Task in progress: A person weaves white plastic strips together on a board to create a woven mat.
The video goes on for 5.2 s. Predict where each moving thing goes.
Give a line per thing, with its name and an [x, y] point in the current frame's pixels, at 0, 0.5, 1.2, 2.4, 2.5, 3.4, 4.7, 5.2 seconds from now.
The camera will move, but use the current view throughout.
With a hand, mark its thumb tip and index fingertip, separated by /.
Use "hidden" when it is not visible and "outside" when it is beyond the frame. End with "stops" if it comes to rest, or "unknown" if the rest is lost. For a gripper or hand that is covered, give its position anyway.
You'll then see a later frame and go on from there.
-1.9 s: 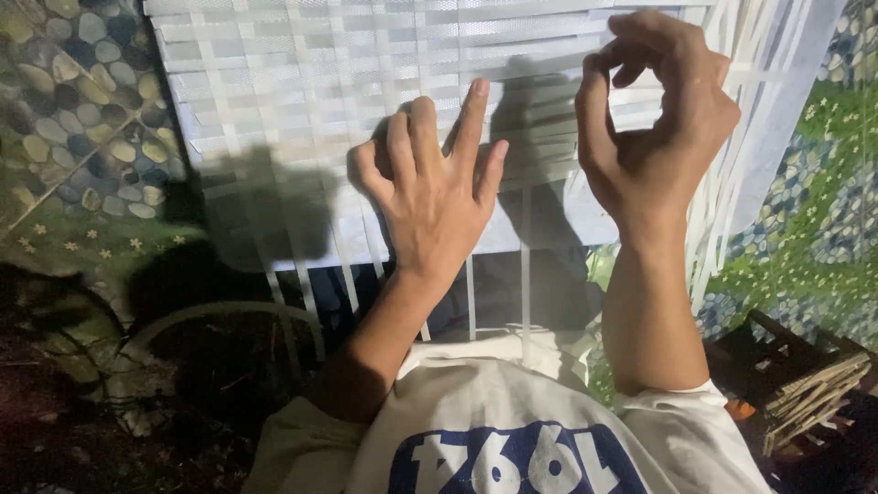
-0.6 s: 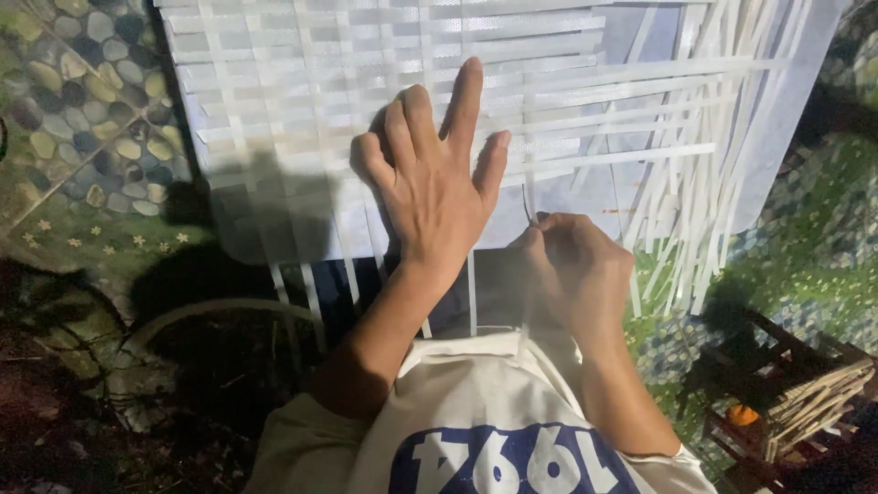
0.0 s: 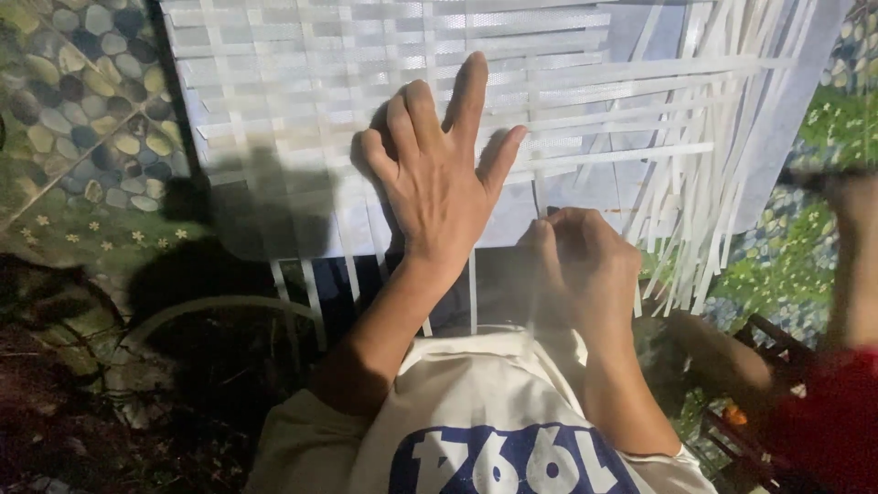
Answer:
left hand: [522, 122]/[469, 53] [513, 122]/[468, 58] [495, 119]/[469, 60] stops
right hand: [546, 232]/[554, 225] [533, 137]/[540, 126] [530, 120]/[535, 124] [540, 251]/[545, 234] [534, 248]/[542, 231] [598, 60]/[606, 50] [536, 58]/[586, 35] [564, 53]/[593, 34]

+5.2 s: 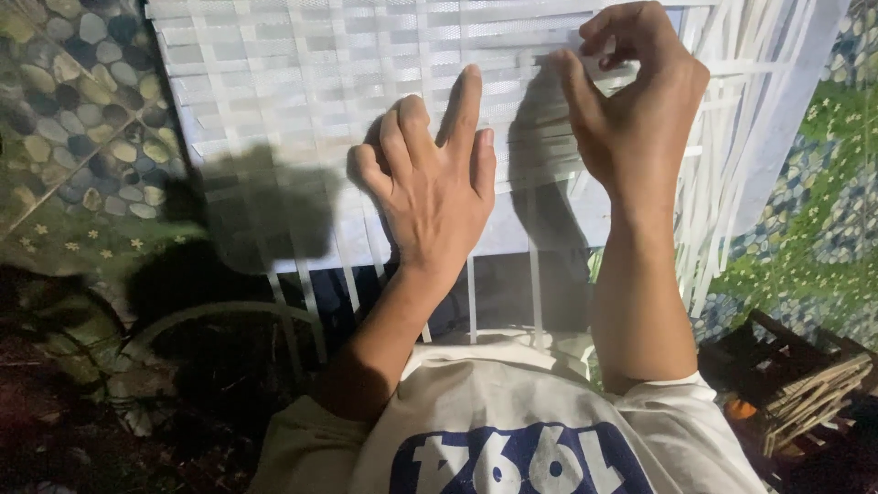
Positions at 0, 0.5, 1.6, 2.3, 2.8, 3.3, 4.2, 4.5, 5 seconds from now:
right hand: [558, 57]/[587, 39] [575, 52]/[602, 20] [547, 270]/[549, 255] [528, 278]/[523, 274] [605, 114]/[602, 101] [552, 30]/[559, 8] unknown

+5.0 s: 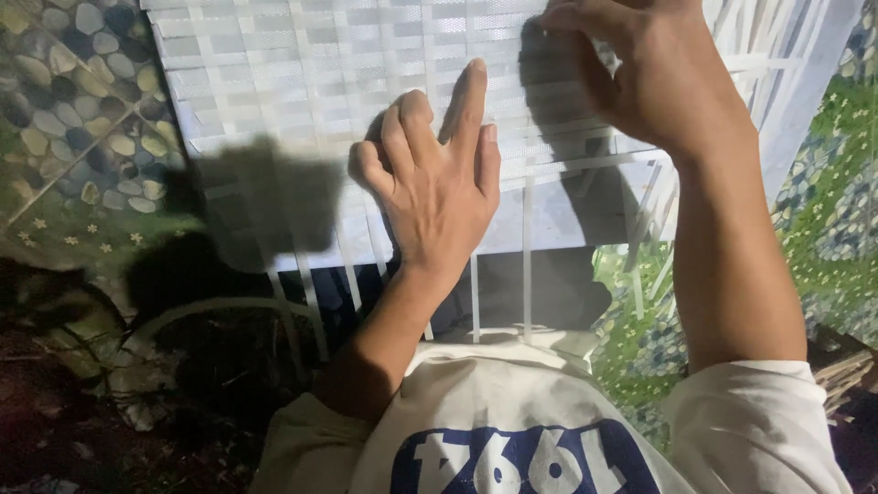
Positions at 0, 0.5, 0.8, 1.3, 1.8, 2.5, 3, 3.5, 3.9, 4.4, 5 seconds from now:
white plastic strip: [530, 198] [530, 198] [523, 193] [523, 186] [521, 181] [519, 188] stops
left hand: [488, 126]/[471, 64] [489, 123]/[470, 62] [485, 122]/[469, 61] [484, 122]/[468, 62] [488, 126]/[466, 63] [547, 107]/[531, 20] [534, 113]/[526, 27] [532, 106]/[522, 28] [529, 112]/[524, 30] [527, 111]/[523, 29] [546, 105]/[515, 19]
right hand: [581, 37]/[551, 23] [543, 270]/[543, 267] [526, 276]/[516, 280] [522, 270]/[511, 278] [520, 267]/[510, 274] [537, 257]/[535, 255] [579, 33]/[570, 6] [583, 30]/[579, 7] [584, 19]/outside [587, 31]/[574, 4] [530, 267]/[536, 265]

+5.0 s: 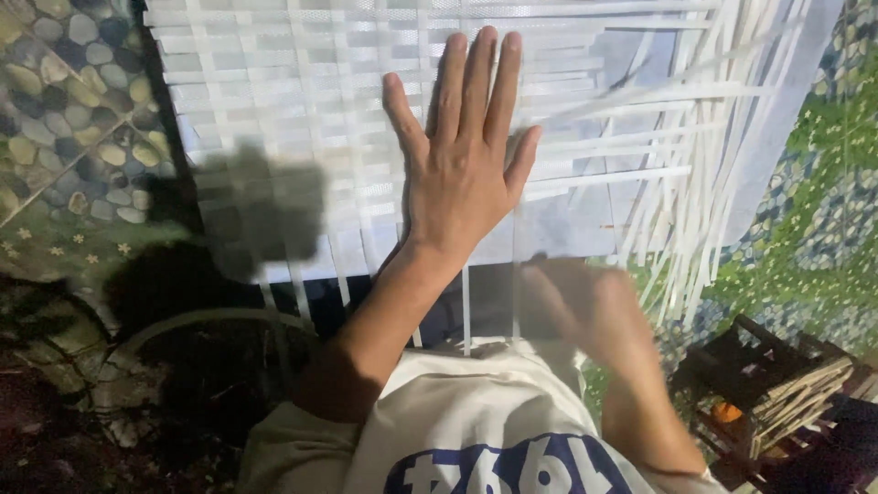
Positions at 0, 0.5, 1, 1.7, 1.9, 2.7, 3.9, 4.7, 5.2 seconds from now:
white plastic strip: [517, 213] [517, 204] [517, 206] [519, 178] [518, 161] [519, 156] [521, 198] stops
left hand: [541, 123]/[511, 43] [544, 123]/[491, 39] [547, 123]/[493, 38] [581, 133]/[488, 29] [588, 124]/[492, 16] [576, 116]/[494, 18] [562, 113]/[496, 22] [557, 126]/[496, 29] [550, 135]/[498, 29]
right hand: [528, 277]/[533, 275] [523, 283]/[520, 275] [521, 284]/[519, 281] [520, 286]/[518, 283] [520, 287]/[520, 282] [520, 285]/[520, 281] [559, 260]/[556, 253] [594, 47]/[595, 22] [598, 44]/[598, 31]

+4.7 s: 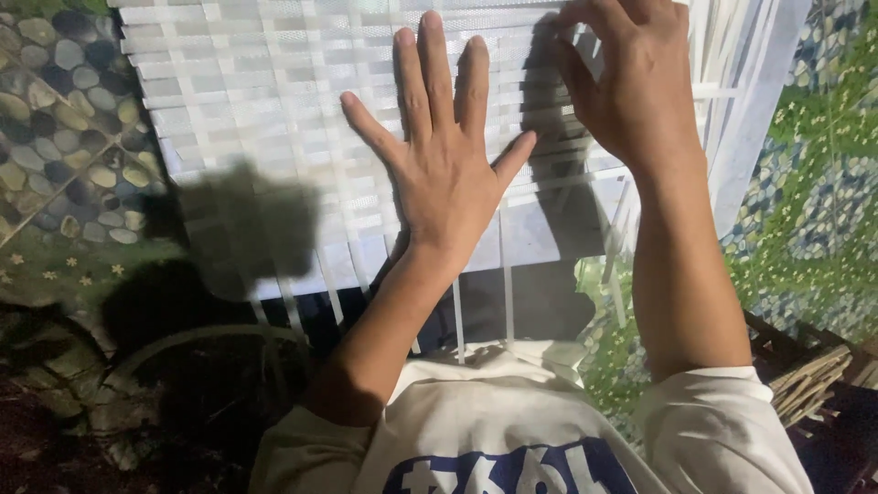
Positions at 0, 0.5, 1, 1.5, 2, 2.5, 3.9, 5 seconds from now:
left hand: [540, 130]/[475, 37] [533, 139]/[477, 38] [536, 141]/[478, 38] [526, 147]/[479, 36] [528, 145]/[479, 38] [529, 145]/[477, 36] [554, 113]/[466, 24] [551, 116]/[469, 27]
right hand: [571, 52]/[570, 28] [575, 49]/[573, 37] [551, 59]/[574, 27] [550, 55]/[577, 34] [566, 44]/[574, 33] [543, 58]/[569, 25] [505, 309]/[497, 309] [501, 299]/[500, 297]

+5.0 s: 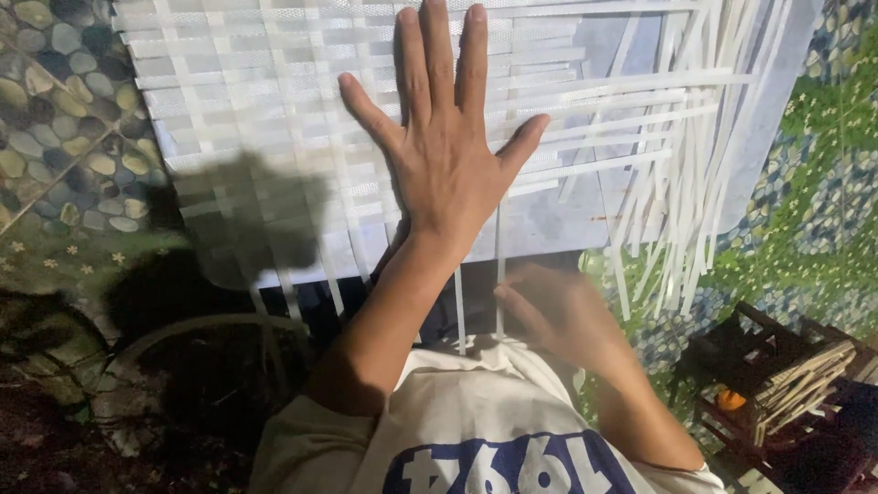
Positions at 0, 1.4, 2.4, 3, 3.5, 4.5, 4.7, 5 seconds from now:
left hand: [557, 110]/[476, 18] [551, 112]/[472, 13] [554, 116]/[474, 16] [555, 116]/[475, 15] [556, 114]/outside [526, 85]/[514, 15] stops
right hand: [504, 295]/[503, 293] [508, 279]/[503, 282] [521, 263]/[518, 261] [517, 252]/[515, 252] [512, 253]/[512, 250] [586, 130]/[581, 126] [598, 27]/[582, 12] [567, 22]/outside

